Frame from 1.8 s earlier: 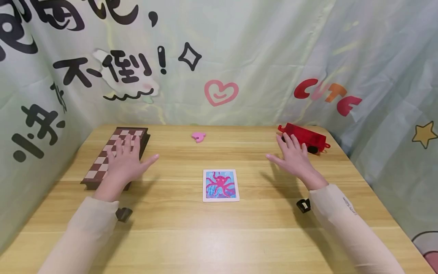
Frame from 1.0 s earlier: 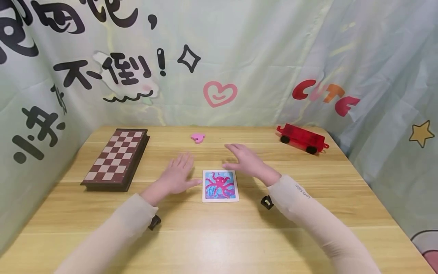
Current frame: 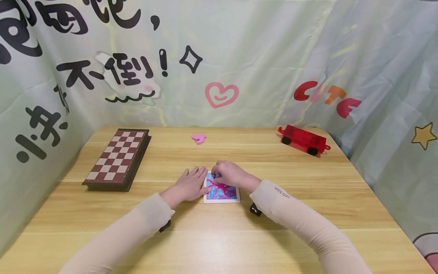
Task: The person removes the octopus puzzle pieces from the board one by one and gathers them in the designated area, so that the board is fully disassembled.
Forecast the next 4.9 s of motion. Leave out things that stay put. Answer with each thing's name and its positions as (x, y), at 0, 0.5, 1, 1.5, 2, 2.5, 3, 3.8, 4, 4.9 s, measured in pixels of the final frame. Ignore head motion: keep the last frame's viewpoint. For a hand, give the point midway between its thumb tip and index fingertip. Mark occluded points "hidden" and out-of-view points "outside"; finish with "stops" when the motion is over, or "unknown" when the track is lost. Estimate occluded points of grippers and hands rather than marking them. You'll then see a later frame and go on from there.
light blue corner puzzle piece: (211, 177) (211, 177) (210, 176) (212, 176) (217, 168) (243, 162) (247, 163) stops
right hand: (215, 179) (214, 180) (214, 179) (216, 174) (224, 165) (251, 159) (254, 161) (252, 160) (240, 160) (220, 179)

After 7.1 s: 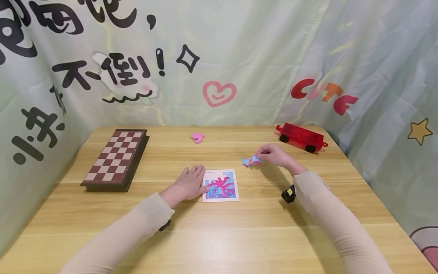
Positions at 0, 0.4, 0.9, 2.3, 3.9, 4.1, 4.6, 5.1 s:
blue puzzle piece with octopus head top: (256, 160) (265, 162) stops
blue corner puzzle piece with tentacle tip: (229, 176) (229, 176) (229, 176) (228, 177) (229, 173) (229, 173) (258, 157) (283, 161)
right hand: (261, 157) (271, 159) (271, 159) (230, 179) (232, 173) (234, 172) (264, 155) (290, 157)

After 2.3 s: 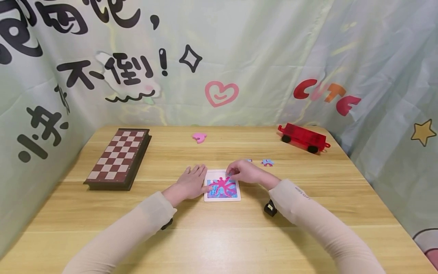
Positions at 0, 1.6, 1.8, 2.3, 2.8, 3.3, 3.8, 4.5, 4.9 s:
blue corner puzzle piece with tentacle tip: (230, 177) (230, 173) (231, 173) (260, 157) (285, 161) stops
right hand: (232, 179) (234, 173) (236, 172) (266, 155) (292, 158) (292, 158) (288, 152) (239, 166) (220, 182)

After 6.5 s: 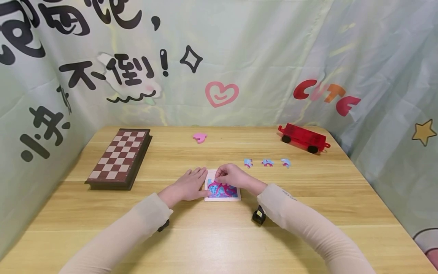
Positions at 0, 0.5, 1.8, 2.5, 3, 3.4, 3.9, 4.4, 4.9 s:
blue edge puzzle piece with pink tentacles: (212, 183) (213, 181) (252, 181) hidden hidden hidden hidden hidden hidden
right hand: (219, 181) (221, 180) (259, 177) (234, 177) (227, 183) (228, 184) (228, 182) stops

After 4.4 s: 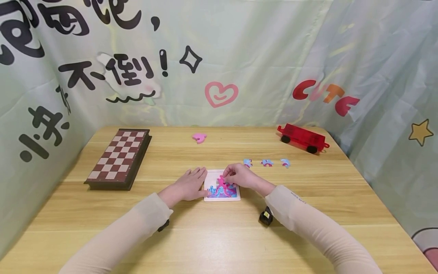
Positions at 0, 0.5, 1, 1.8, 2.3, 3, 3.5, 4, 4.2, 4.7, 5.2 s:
pink octopus body puzzle piece: (222, 182) (222, 181) (223, 181) (268, 178) (273, 179) stops
right hand: (227, 180) (227, 181) (228, 181) (275, 175) (279, 177) (264, 170) (237, 181) (234, 186) stops

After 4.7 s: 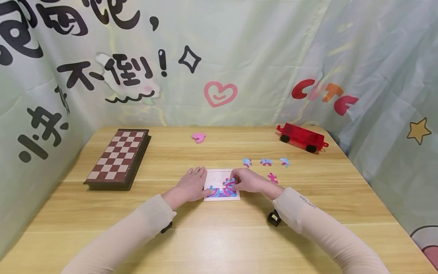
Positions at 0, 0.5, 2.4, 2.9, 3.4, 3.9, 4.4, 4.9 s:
pink and blue edge puzzle piece: (230, 183) (230, 183) (293, 177) stops
right hand: (235, 187) (235, 188) (299, 177) (298, 173) (259, 169) (221, 186) (216, 191) (216, 189)

